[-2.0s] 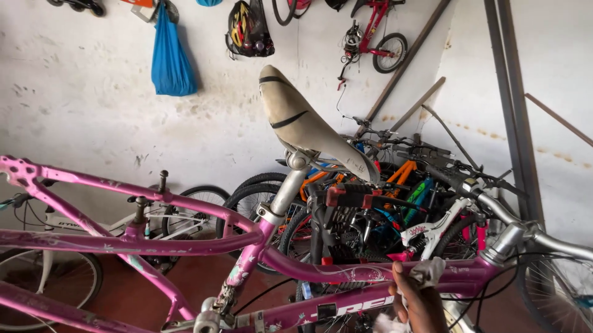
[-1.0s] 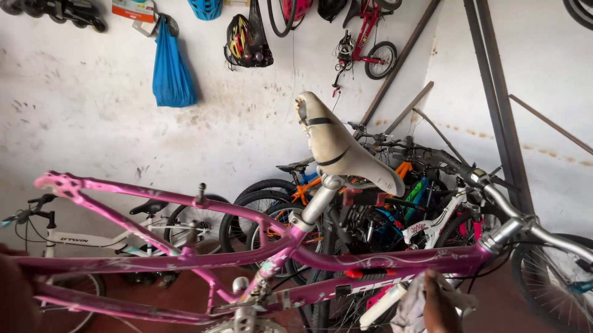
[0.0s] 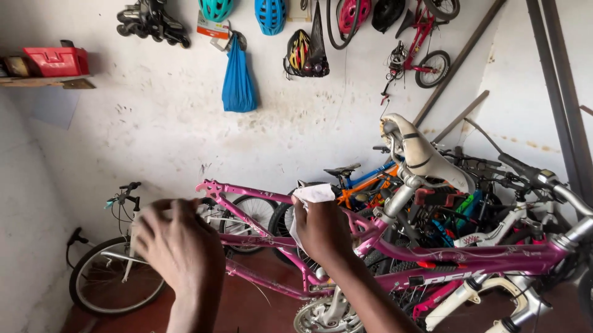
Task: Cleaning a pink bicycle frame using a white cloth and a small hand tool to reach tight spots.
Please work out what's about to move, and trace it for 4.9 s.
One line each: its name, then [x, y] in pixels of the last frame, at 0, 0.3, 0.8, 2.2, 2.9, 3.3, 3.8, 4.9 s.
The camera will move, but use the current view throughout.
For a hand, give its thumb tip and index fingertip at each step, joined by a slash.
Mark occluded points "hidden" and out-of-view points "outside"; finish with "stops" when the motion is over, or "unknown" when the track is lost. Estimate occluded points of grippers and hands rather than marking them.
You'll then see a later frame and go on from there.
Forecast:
pink bicycle frame: [371, 240] [371, 237] [374, 232] [366, 235] [366, 233] [378, 229] [365, 227] [361, 228]
white cloth: [310, 202] [307, 218] [325, 230] [349, 246] [322, 255] [340, 239] [311, 219] [295, 245]
left hand: [189, 215]/[192, 208] [217, 201]/[209, 224] [220, 197]/[214, 225] [240, 196]/[245, 186] [241, 199]/[247, 181] [239, 196]/[247, 180] [230, 196]/[243, 189] [252, 213]/[254, 229]
right hand: [293, 199]/[298, 209] [303, 225]/[298, 221] [318, 242]/[314, 240] [331, 218]/[330, 206] [334, 235]/[317, 224] [356, 202]/[350, 178] [302, 205]/[296, 189] [298, 230]/[302, 217]

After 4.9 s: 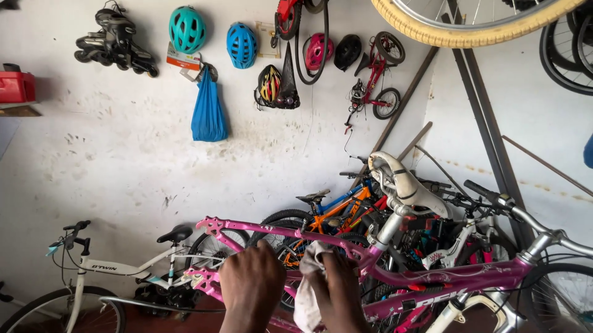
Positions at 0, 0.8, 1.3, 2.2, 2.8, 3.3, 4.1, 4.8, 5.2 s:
white cloth: [309, 287] [328, 283] [325, 283] [324, 288] [320, 268] [322, 273] [326, 270] [329, 274] [331, 276]
left hand: [262, 256]/[265, 273] [185, 251]/[215, 264] [189, 252]/[204, 258] [184, 260]/[200, 256] [192, 256]/[208, 256] [188, 263]/[204, 258] [183, 255]/[204, 260] stops
right hand: [312, 270]/[312, 256] [317, 256]/[309, 249] [315, 261]/[315, 250] [308, 252]/[315, 253] [293, 227]/[306, 212] [306, 233]/[305, 222] [291, 238]/[302, 224] [290, 240]/[300, 218] [288, 231]/[300, 219]

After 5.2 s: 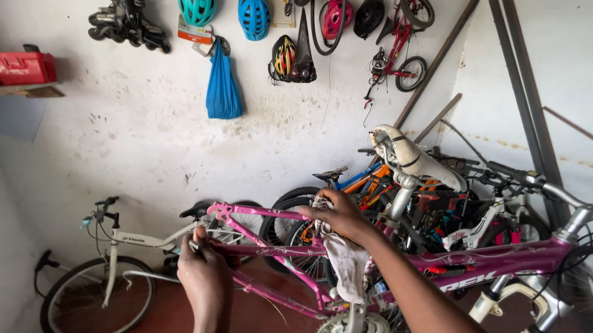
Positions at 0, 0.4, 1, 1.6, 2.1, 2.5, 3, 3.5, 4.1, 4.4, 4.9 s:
pink bicycle frame: [382, 244] [385, 243] [383, 243] [370, 252] [375, 249] [372, 251] [374, 237] [389, 233] [387, 246] [379, 248] [373, 252]
white cloth: [345, 257] [345, 258] [332, 279] [203, 301] [209, 287] [215, 295] [210, 284] [218, 227] [211, 232] [208, 252] outside
small metal hex key: [194, 245] [191, 247] [190, 244] hidden hidden hidden [180, 308] [167, 261] [185, 256] [169, 291] [163, 270]
left hand: [196, 237]/[213, 243] [197, 234]/[213, 239] [203, 225]/[217, 247] [176, 241]/[209, 244] [182, 248]/[206, 234] [169, 306]/[185, 283] [220, 300]/[201, 279] [204, 226]/[185, 218] [186, 241]/[205, 230] [182, 255]/[191, 235] [209, 303]/[222, 308]
right hand: [301, 211]/[313, 199] [307, 208]/[307, 198] [356, 271]/[346, 231] [202, 259]/[191, 246] [189, 256]/[191, 234] [219, 251]/[202, 235] [214, 304]/[209, 270] [239, 215]/[248, 205] [250, 246]/[238, 231] [217, 241]/[236, 249] [206, 244]/[237, 249]

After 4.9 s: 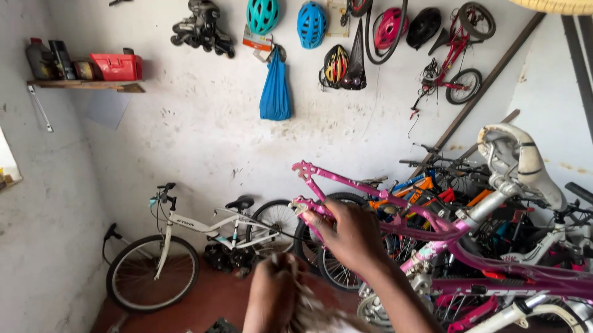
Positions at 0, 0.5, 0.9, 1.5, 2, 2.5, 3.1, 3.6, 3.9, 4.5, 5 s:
pink bicycle frame: [449, 236] [450, 244] [453, 246] [471, 259] [460, 251] [449, 247] [446, 247] [442, 243] [444, 246] stops
white cloth: [310, 305] [294, 235] [308, 274] [317, 297] [285, 302] [321, 291] [283, 298] [293, 267] [296, 277] [308, 285] [317, 288]
small metal hex key: [259, 233] [254, 216] [250, 203] [261, 235] [294, 235] [267, 250] [275, 232] [261, 234] [252, 236] [280, 241] [281, 256]
left hand: [291, 267]/[304, 272] [254, 206]/[264, 206] [260, 198]/[273, 199] [305, 223]/[303, 208] [304, 236]/[302, 220] [293, 228]/[295, 219] [293, 232]/[295, 226] [270, 235]/[274, 208] [287, 243]/[294, 217] [283, 246]/[288, 238] [287, 240]/[290, 221]
right hand: [302, 213]/[322, 223] [308, 219]/[313, 222] [298, 226]/[300, 222] [308, 229]/[308, 235] [305, 226]/[306, 229] [302, 200]/[317, 218] [298, 215]/[312, 230] [296, 206]/[311, 219] [299, 207]/[317, 217] [297, 208]/[318, 218] [296, 213]/[317, 220]

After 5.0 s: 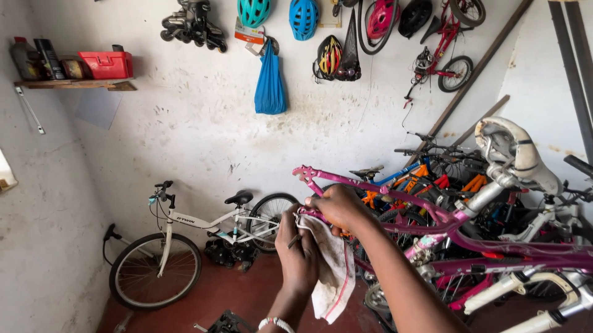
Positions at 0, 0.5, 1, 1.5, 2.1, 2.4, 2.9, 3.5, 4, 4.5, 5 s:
pink bicycle frame: [449, 225] [449, 224] [448, 222] [448, 221] [443, 221] [437, 221] [430, 216] [427, 216] [426, 219] [429, 216] [438, 219]
white cloth: [332, 268] [331, 266] [322, 265] [283, 254] [290, 260] [279, 236] [297, 234] [307, 237] [311, 249] [312, 243] [314, 240]
small metal hex key: [295, 240] [277, 246] [272, 248] [277, 230] [255, 209] [245, 200] [287, 181] [278, 181] [275, 191] [277, 193] [281, 209]
left hand: [300, 225]/[301, 207] [300, 225]/[302, 216] [301, 231]/[286, 214] [283, 235]/[295, 214] [275, 225]/[281, 209] [270, 189]/[274, 178] [301, 181]/[301, 169] [301, 182]/[295, 173] [309, 188]/[304, 182] [296, 187]/[298, 189] [305, 199]/[306, 189]
right hand: [306, 200]/[327, 205] [304, 205]/[324, 211] [306, 205]/[319, 218] [306, 205]/[324, 211] [310, 205]/[314, 217] [305, 208]/[312, 217] [306, 202]/[309, 213] [307, 200]/[308, 211] [307, 199]/[310, 210] [310, 196]/[312, 205] [320, 206]/[322, 206]

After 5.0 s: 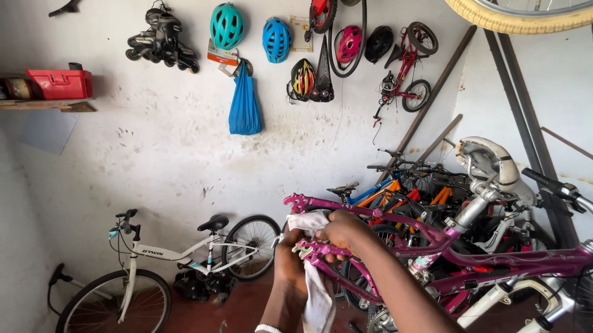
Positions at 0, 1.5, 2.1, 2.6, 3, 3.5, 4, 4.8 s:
white cloth: [315, 273] [337, 286] [339, 287] [339, 330] [342, 323] [323, 326] [324, 324] [355, 279]
small metal hex key: [277, 240] hidden [271, 288] [272, 302] [274, 294] [265, 301] [247, 325] [284, 293]
left hand: [302, 228]/[303, 216] [321, 238]/[316, 243] [286, 295]/[279, 305] [291, 306]/[296, 313] [292, 296]/[300, 303] [284, 300]/[293, 314] [275, 287]/[287, 304] [301, 296]/[307, 306]
right hand: [319, 234]/[320, 234] [342, 283]/[344, 263] [347, 287]/[343, 267] [362, 293]/[350, 316] [364, 287]/[345, 277] [341, 272]/[331, 269] [333, 270]/[330, 269] [355, 283]/[363, 249]

